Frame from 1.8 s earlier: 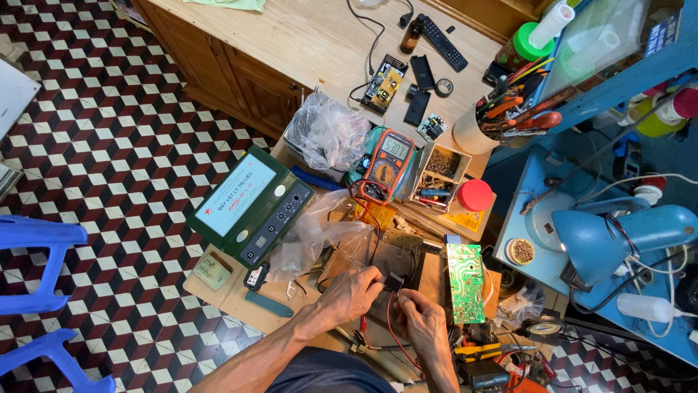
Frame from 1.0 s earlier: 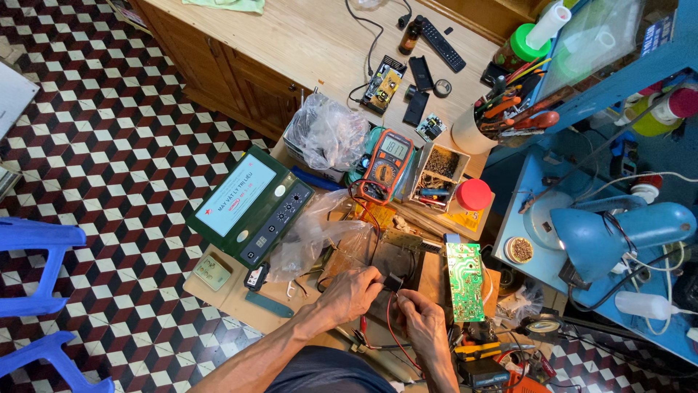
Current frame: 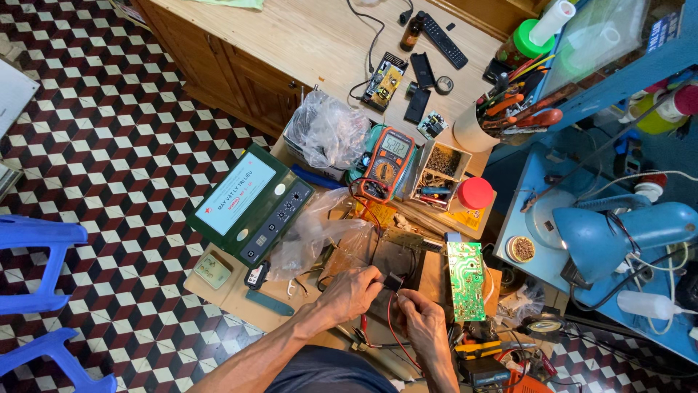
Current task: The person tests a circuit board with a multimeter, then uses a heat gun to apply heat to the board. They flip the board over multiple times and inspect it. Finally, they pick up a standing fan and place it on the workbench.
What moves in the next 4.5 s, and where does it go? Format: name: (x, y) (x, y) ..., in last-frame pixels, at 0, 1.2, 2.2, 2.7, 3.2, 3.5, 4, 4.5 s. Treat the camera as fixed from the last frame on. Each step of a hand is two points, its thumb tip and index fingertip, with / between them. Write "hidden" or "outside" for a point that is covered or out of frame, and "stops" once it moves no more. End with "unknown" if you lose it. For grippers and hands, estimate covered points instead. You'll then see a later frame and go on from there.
red multimeter test lead: (390, 323) (391, 324) (391, 325) (390, 327) (387, 327) (383, 323) (374, 299) (381, 321)
left hand: (379, 283)/(375, 281) (379, 285)/(375, 282) (379, 285)/(375, 281) (379, 286)/(375, 282) (378, 286)/(374, 282) (379, 281)/(375, 276) (395, 299)/(408, 268) (394, 296)/(395, 282)
right hand: (403, 297)/(394, 294) (402, 297)/(394, 295) (402, 298)/(394, 296) (401, 299)/(393, 298) (401, 299)/(392, 298) (403, 293)/(393, 295) (405, 292)/(404, 292) (444, 307)/(444, 306)

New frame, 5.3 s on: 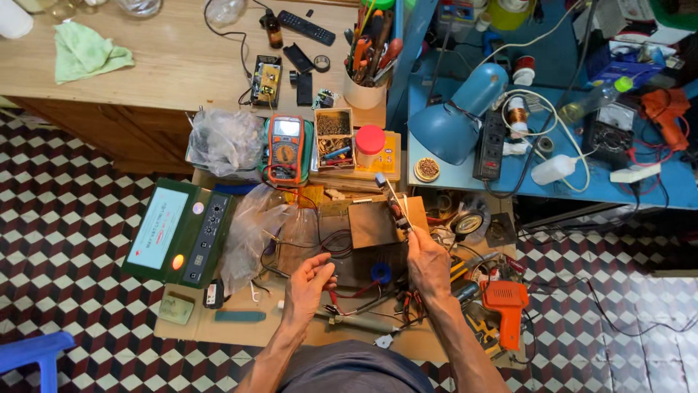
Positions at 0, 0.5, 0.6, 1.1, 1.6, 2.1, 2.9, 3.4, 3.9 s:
circuit board, white top and green underside: (397, 207) (404, 224) (399, 224) (387, 230) (380, 232) stops
small black square component: hidden (366, 227) (371, 216) (362, 202) (348, 213) (348, 210) stops
left hand: (329, 267)/(329, 257) (364, 233)/(362, 219) (368, 222)/(365, 206) (361, 204)/(356, 197) (344, 213)/(340, 209) (345, 209)/(342, 208) stops
right hand: (413, 236)/(412, 233) (433, 242)/(415, 237) (430, 242)/(413, 239) (410, 246)/(395, 243) (398, 248)/(385, 246) (400, 248)/(387, 247) (403, 245)/(391, 245) stops

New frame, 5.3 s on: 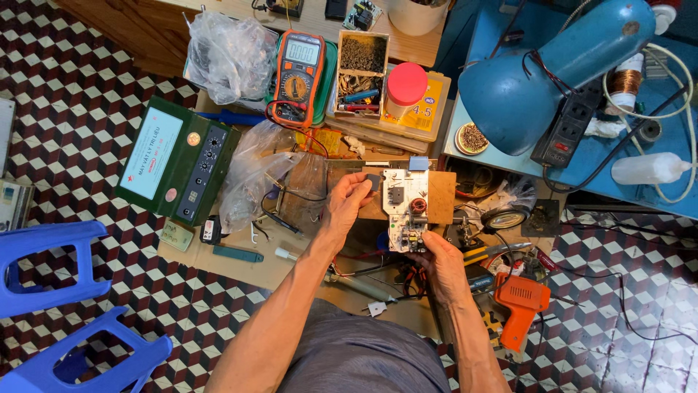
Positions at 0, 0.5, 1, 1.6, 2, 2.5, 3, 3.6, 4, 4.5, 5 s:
right hand: (428, 234)/(413, 232) (429, 234)/(418, 226) (437, 228)/(444, 228) (418, 225)/(446, 200) (425, 225)/(437, 195) (426, 220)/(430, 194) (425, 220)/(430, 194) (424, 220)/(427, 194) (427, 221)/(429, 195) (390, 238)/(436, 210) (419, 234)/(448, 195)

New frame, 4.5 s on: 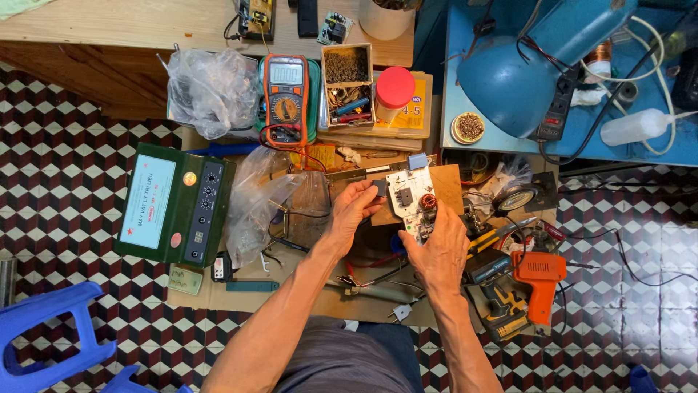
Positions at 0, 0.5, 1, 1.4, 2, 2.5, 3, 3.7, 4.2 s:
circuit board, white top and green underside: (414, 202) (418, 196) (420, 196) (423, 198) (423, 202) (425, 197) stops
right hand: (402, 237)/(443, 202) (429, 228)/(452, 185) (432, 225)/(453, 185) (426, 231)/(468, 192) (431, 236)/(463, 206) (432, 233)/(466, 206) (434, 230)/(467, 200) (431, 233)/(463, 200) (427, 234)/(460, 200)

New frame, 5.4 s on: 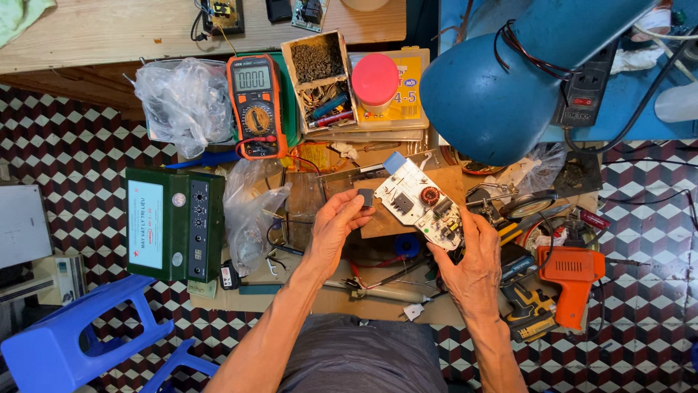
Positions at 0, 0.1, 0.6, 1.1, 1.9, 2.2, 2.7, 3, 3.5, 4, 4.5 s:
small black square component: (365, 198) (365, 198) (365, 198) (367, 197) (390, 211) (385, 215) hidden hidden hidden hidden hidden
left hand: (358, 199)/(362, 193) (359, 199)/(362, 193) (358, 199)/(362, 193) (359, 200)/(363, 193) (384, 214)/(387, 198) (378, 205)/(391, 206) (409, 208)/(405, 190) stops
right hand: (431, 249)/(464, 207) (430, 249)/(464, 207) (433, 245)/(465, 208) (437, 244)/(463, 215) (427, 254)/(469, 213) (453, 234)/(462, 222) stops

